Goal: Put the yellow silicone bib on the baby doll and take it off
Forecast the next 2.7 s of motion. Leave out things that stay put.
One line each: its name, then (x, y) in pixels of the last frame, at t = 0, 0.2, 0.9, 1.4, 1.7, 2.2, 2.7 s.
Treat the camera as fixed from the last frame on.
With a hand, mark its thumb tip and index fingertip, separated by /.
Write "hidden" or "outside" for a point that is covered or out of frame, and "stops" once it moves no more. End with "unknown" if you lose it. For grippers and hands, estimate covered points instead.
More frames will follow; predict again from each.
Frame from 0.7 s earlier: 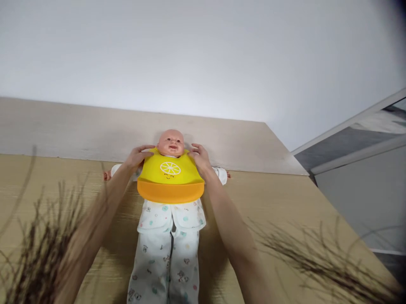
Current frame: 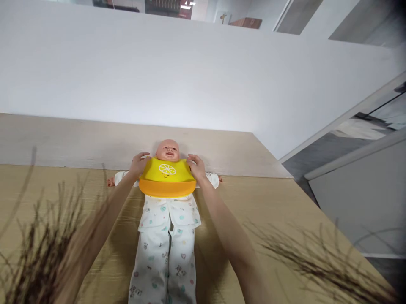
left hand: (152, 158)/(150, 157) (147, 172)/(149, 166) (160, 184)/(163, 183) (167, 184)/(172, 186) (164, 178)/(163, 172) (157, 161)/(151, 159) (157, 157)/(150, 160)
right hand: (187, 162)/(187, 157) (190, 170)/(190, 165) (187, 180)/(183, 175) (184, 184)/(181, 178) (188, 183)/(183, 180) (186, 184)/(181, 182) (184, 184)/(180, 181)

